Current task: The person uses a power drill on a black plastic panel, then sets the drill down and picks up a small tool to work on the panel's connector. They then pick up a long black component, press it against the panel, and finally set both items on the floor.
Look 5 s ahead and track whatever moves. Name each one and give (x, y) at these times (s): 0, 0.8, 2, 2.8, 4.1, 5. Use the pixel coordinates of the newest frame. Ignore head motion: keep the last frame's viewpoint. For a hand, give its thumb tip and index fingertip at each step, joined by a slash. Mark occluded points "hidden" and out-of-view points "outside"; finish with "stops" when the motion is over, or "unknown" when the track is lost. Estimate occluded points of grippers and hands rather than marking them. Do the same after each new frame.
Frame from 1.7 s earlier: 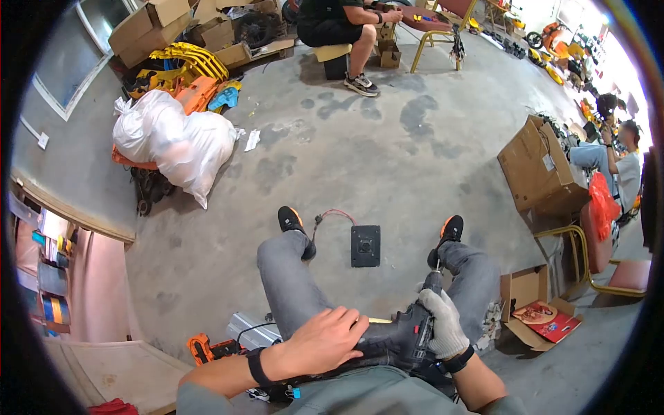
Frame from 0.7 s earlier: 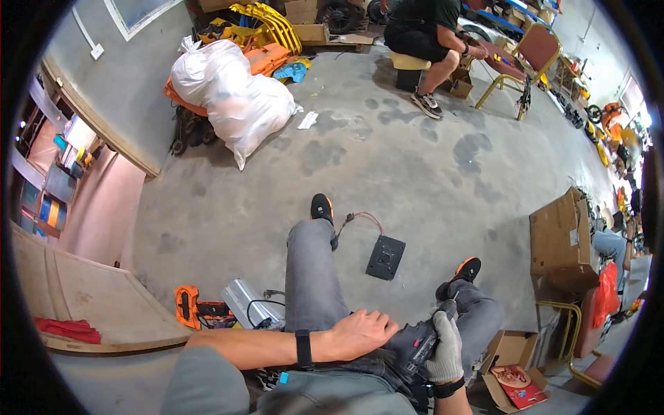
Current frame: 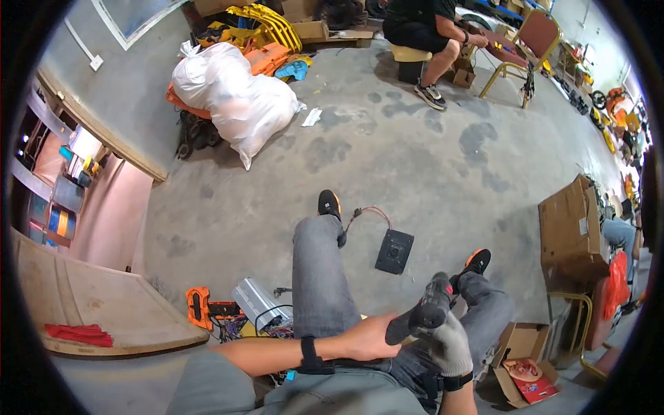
black cordless power drill: (425, 314) (450, 300) (463, 301) (471, 286) (479, 282) (452, 295)
left hand: (400, 348)/(400, 325) (415, 348)/(405, 317) (422, 357)/(417, 334) (424, 338)/(414, 314) (426, 333)/(423, 316) (418, 352)/(420, 328)
right hand: (435, 322)/(430, 308) (433, 309)/(433, 298) (447, 318)/(444, 289) (464, 289)/(457, 269) (471, 286)/(460, 296) (435, 303)/(434, 283)

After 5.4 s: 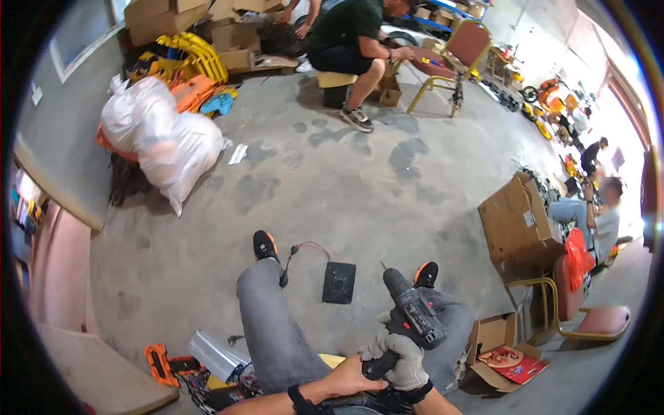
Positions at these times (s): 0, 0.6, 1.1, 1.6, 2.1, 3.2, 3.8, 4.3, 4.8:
black cordless power drill: (405, 324) (407, 317) (408, 323) (399, 326) (397, 333) (387, 343) (390, 326) (385, 330) (378, 327)
left hand: (386, 383)/(383, 361) (385, 372)/(377, 348) (391, 376)/(384, 366) (391, 377)/(384, 362) (382, 379)/(374, 360) (346, 284)/(351, 291) (372, 333)/(369, 325) (381, 330)/(382, 321) (377, 332)/(379, 321)
right hand: (386, 339)/(381, 321) (389, 331)/(384, 321) (389, 341)/(380, 330) (384, 345)/(376, 328) (385, 353)/(381, 340) (375, 368)/(369, 349) (378, 336)/(377, 331) (374, 343)/(369, 339) (368, 345)/(366, 333)

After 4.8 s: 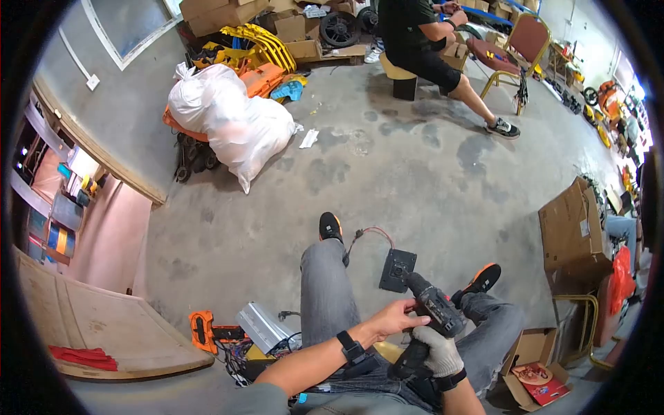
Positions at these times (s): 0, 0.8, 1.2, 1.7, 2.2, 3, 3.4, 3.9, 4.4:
black cordless power drill: (431, 314) (421, 302) (400, 315) (418, 317) (451, 308) (460, 296) (453, 291) stops
left hand: (429, 318)/(433, 309) (403, 282)/(413, 293) (398, 265)/(408, 279) (412, 270)/(414, 282) (425, 346)/(420, 334) (432, 343)/(424, 330) (431, 337)/(425, 327) (430, 336)/(422, 325) (437, 336)/(429, 319)
right hand: (419, 330)/(419, 319) (408, 323)/(424, 302) (396, 335)/(413, 309) (399, 340)/(406, 324) (437, 314)/(437, 308) (452, 299)/(450, 292) (446, 292)/(442, 289) stops

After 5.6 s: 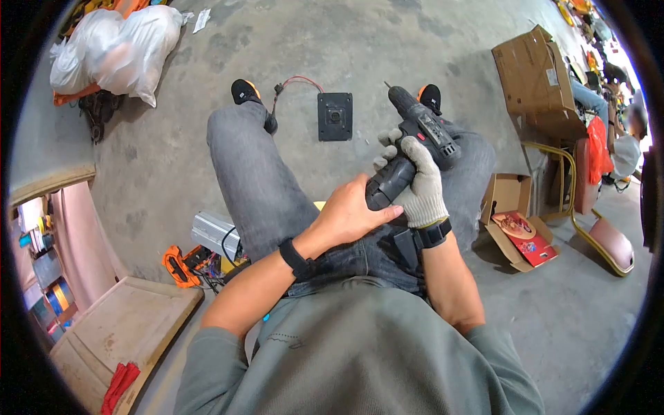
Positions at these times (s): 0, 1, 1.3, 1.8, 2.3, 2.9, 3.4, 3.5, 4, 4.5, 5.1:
black cordless power drill: (415, 138) (411, 133) (393, 128) (380, 134) (359, 152) (355, 153) (359, 154) (361, 151) (417, 122) (412, 117) (419, 115)
left hand: (401, 212)/(371, 189) (396, 169)/(389, 182) (359, 128)/(387, 160) (291, 104)/(322, 111) (285, 92)/(292, 92) (316, 83)/(314, 88) (329, 97)/(332, 101) (329, 104)/(332, 107) (395, 196)/(380, 175) (381, 174)/(363, 164) (405, 191)/(403, 195)
right hand: (409, 142)/(398, 135) (396, 136)/(390, 129) (377, 138)/(375, 131) (363, 151)/(364, 132) (339, 172)/(340, 154) (331, 171)/(336, 161) (335, 174)/(340, 164) (337, 168)/(341, 161) (398, 127)/(398, 122) (401, 116)/(398, 121) (400, 110)/(397, 114)

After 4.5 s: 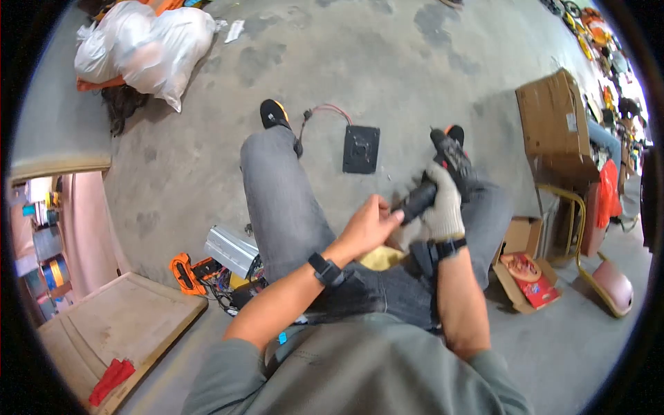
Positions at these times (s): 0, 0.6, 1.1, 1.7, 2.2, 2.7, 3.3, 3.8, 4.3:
black cordless power drill: (441, 169) (447, 167) (409, 168) (415, 150) (411, 122) stops
black plastic panel with connector and red wire: (361, 149) (361, 149) (361, 149) (361, 149) (361, 149) (361, 149) (363, 141) (374, 134) (369, 156)
left hand: (405, 219)/(388, 207) (426, 239)/(422, 241) (426, 241)/(422, 246) (345, 145)/(344, 147) (347, 146)/(344, 145) (350, 148)/(347, 145) (352, 144)/(348, 142) (348, 134)/(352, 136) (359, 161)/(370, 157)
right hand: (430, 166)/(426, 169) (429, 158)/(425, 162) (392, 182)/(403, 179) (408, 162)/(420, 162) (412, 138)/(423, 123) (411, 136)/(422, 121) (374, 136)/(374, 139) (399, 124)/(391, 121) (411, 144)/(404, 143)

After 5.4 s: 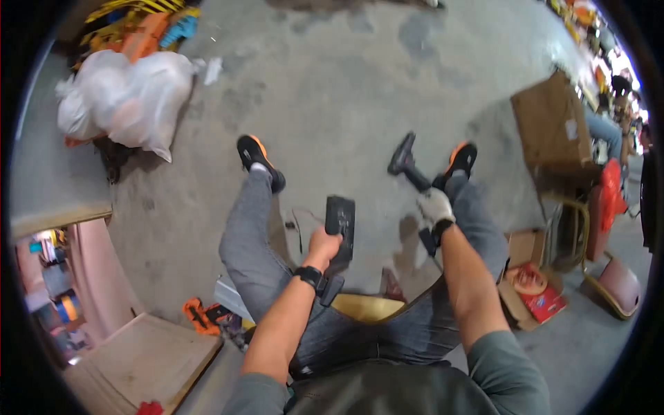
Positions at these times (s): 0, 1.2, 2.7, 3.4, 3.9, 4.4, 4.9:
black cordless power drill: (406, 163) (386, 173) (383, 248) (381, 270) (391, 272) (381, 266) (387, 269)
black plastic panel with connector and red wire: (339, 225) (351, 209) stops
left hand: (342, 237)/(340, 232) (353, 157)/(358, 165) (360, 267)/(366, 245) (371, 263)/(371, 262) (371, 296)/(366, 285) (385, 279)/(373, 276) (381, 285)/(378, 278)
right hand: (418, 199)/(423, 199) (391, 197)/(401, 177) (386, 281)/(386, 253) (376, 283)/(382, 270) (376, 289)/(380, 272) (384, 280)/(385, 269) (389, 283)/(393, 271)

